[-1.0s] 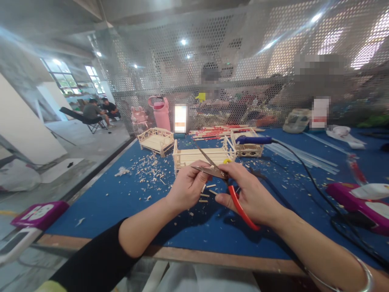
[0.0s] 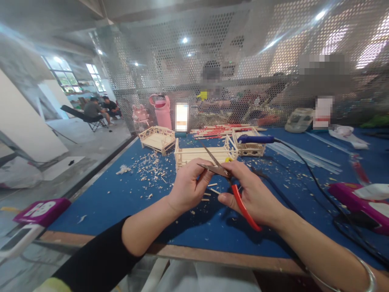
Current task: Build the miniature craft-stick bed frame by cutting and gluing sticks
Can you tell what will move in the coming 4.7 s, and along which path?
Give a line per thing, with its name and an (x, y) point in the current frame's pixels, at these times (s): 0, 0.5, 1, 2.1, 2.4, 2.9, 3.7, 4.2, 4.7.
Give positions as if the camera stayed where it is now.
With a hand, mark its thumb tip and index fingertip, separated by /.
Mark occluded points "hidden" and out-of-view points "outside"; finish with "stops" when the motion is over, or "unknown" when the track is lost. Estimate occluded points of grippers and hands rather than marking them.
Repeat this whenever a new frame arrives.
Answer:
scissors with red and yellow handles: (230, 178) (232, 181) (235, 174) (239, 170) (228, 175) (230, 175) (224, 160) (231, 158) (225, 178)
short wooden stick piece: (210, 169) (212, 169) (220, 172) (207, 168) (211, 167) (212, 169) (209, 161) (216, 168) (206, 161)
left hand: (212, 169)/(216, 173) (215, 171)/(219, 175) (218, 173)/(215, 179) (210, 171)/(208, 177) (216, 167)/(216, 170) (214, 168)/(215, 174) (212, 163)/(207, 165) (217, 174)/(221, 177) (208, 160)/(211, 166)
right hand: (215, 196)/(216, 170) (218, 200)/(214, 171) (221, 176)/(222, 173) (223, 174)/(226, 166) (216, 187)/(216, 170) (217, 190)/(217, 170) (205, 169)/(210, 161) (215, 167)/(215, 157) (211, 188)/(209, 169)

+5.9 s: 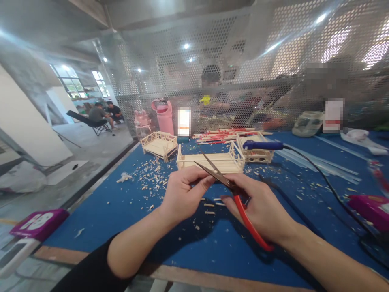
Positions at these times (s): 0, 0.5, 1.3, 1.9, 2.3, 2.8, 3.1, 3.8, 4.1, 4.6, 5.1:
scissors with red and yellow handles: (234, 192) (233, 188) (230, 189) (246, 174) (252, 173) (246, 176) (236, 180) (231, 181) (229, 181) (231, 183) (232, 184)
short wooden stick piece: (213, 178) (211, 175) (208, 175) (222, 179) (223, 183) (223, 185) (211, 169) (210, 174) (207, 174) (209, 176) (209, 172)
left hand: (215, 177)/(221, 177) (212, 175)/(219, 176) (209, 176)/(216, 178) (221, 174)/(216, 170) (226, 179)/(223, 181) (225, 190)/(232, 190) (214, 172)/(216, 171) (214, 173)/(218, 168) (211, 173)/(212, 168) (213, 176)/(213, 175) (209, 174)/(210, 177)
right hand: (224, 197)/(216, 182) (235, 197)/(220, 185) (230, 197)/(235, 195) (229, 181)/(231, 181) (224, 184)/(225, 180) (223, 186)/(227, 185) (218, 187)/(225, 185) (215, 192)/(223, 178) (214, 195)/(221, 175) (215, 196)/(221, 184) (234, 196)/(233, 196)

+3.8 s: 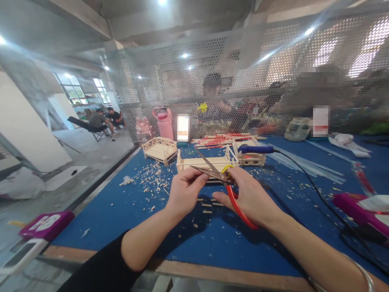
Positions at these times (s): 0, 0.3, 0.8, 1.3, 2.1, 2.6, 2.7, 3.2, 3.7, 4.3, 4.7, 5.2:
scissors with red and yellow handles: (226, 182) (225, 182) (226, 184) (228, 185) (250, 165) (244, 174) (240, 175) (235, 177) (236, 178) (227, 183) (226, 183) (239, 179)
short wooden stick piece: hidden hidden hidden hidden (220, 202) (211, 176) (209, 174) (211, 174) (207, 172) (208, 174) (208, 176) (202, 169)
left hand: (210, 175)/(214, 170) (208, 174)/(209, 170) (210, 177)/(210, 176) (206, 175)/(207, 178) (221, 200)/(220, 200) (212, 176)/(214, 176) (211, 176)/(212, 170) (216, 173)/(212, 177) (214, 171)/(208, 176) (212, 177)/(209, 179) (215, 177)/(212, 180) (207, 166)/(205, 175)
right hand: (212, 193)/(219, 180) (211, 195)/(217, 177) (212, 196)/(217, 185) (229, 196)/(229, 196) (241, 172)/(245, 175) (229, 178)/(234, 181) (225, 180)/(232, 183) (220, 181)/(225, 186) (219, 182)/(225, 184) (215, 193)/(220, 188) (216, 192)/(224, 189) (225, 182)/(233, 189)

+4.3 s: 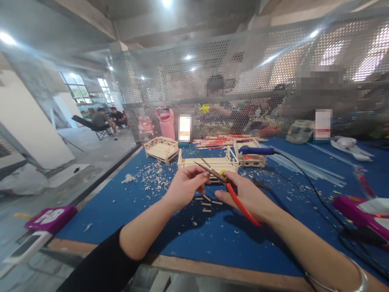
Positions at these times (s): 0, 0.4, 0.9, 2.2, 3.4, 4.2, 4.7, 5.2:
scissors with red and yellow handles: (226, 182) (226, 182) (239, 178) (244, 222) stops
small blue-handled cutting pliers: (265, 187) (265, 187) hidden (248, 149) (251, 147) (226, 174) stops
short wooden stick piece: (208, 173) (208, 175) (202, 168) (204, 160) (209, 166) stops
left hand: (212, 175)/(209, 178) (215, 175)/(212, 179) (207, 164)/(206, 174) (203, 157)/(211, 165) (213, 166)/(215, 172) (207, 164)/(212, 168) (209, 166)/(212, 179) (209, 165)/(209, 179)
right hand: (215, 191)/(220, 187) (215, 190)/(223, 188) (224, 181)/(232, 188) (256, 165)/(257, 171) (244, 182)/(225, 153) (238, 190)/(214, 167) (233, 193)/(216, 182) (233, 192)/(220, 186)

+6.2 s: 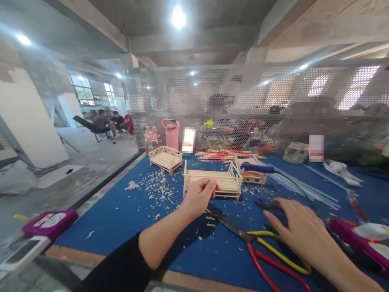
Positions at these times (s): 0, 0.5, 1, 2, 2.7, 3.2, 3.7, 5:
scissors with red and yellow handles: (249, 238) (263, 230) (239, 207) (240, 214) (240, 185) (248, 186) (239, 189) (232, 194)
short wooden stick piece: (215, 183) (203, 172) (218, 185) (219, 188) (222, 191) (230, 187) (216, 180) (214, 182)
left hand: (216, 178)/(218, 192) (205, 171)/(204, 185) (217, 182)/(216, 199) (220, 186)/(214, 200) (222, 193)/(223, 195) (234, 191)/(235, 192) (220, 181)/(216, 182) (217, 181)/(219, 181)
right hand: (265, 213)/(268, 205) (266, 247)/(250, 218) (230, 213)/(219, 201) (238, 224)/(244, 225) (222, 186)/(229, 196) (230, 186)/(232, 197) (223, 191)/(230, 195) (223, 199)/(226, 196)

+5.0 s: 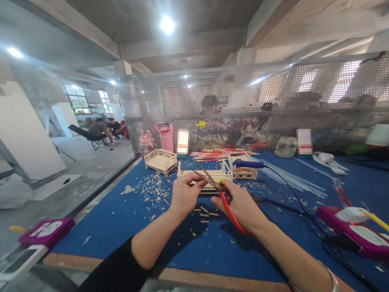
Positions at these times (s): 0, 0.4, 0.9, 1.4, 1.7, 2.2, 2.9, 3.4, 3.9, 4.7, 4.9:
scissors with red and yellow handles: (221, 191) (222, 192) (237, 179) (237, 179) (254, 227) (244, 235) stops
small blue-handled cutting pliers: (267, 202) (267, 202) (267, 202) (267, 202) (267, 202) (261, 207) (267, 190) (226, 169) (227, 170) (214, 189) (214, 189)
short wooden stick piece: (204, 182) (206, 182) (206, 209) hidden hidden hidden hidden hidden hidden hidden hidden
short wooden stick piece: hidden hidden hidden (211, 186) (194, 163) (206, 183) (210, 185) (213, 187) (198, 171) (204, 177) (204, 177)
left hand: (207, 180)/(209, 180) (209, 181)/(210, 182) (205, 203)/(210, 203) (212, 191)/(213, 194) (193, 168)/(195, 162) (209, 182)/(209, 182) (216, 183)/(213, 189) (217, 185)/(215, 192) (202, 170)/(202, 176) (204, 178)/(207, 184) (204, 179)/(208, 183)
right hand: (215, 197)/(218, 194) (222, 198)/(222, 199) (232, 181)/(241, 188) (229, 180)/(237, 188) (247, 229)/(269, 243) (268, 218)/(270, 202) (267, 200)/(278, 182) (227, 177)/(221, 165) (228, 191)/(218, 172) (224, 204)/(203, 182) (224, 204)/(205, 182)

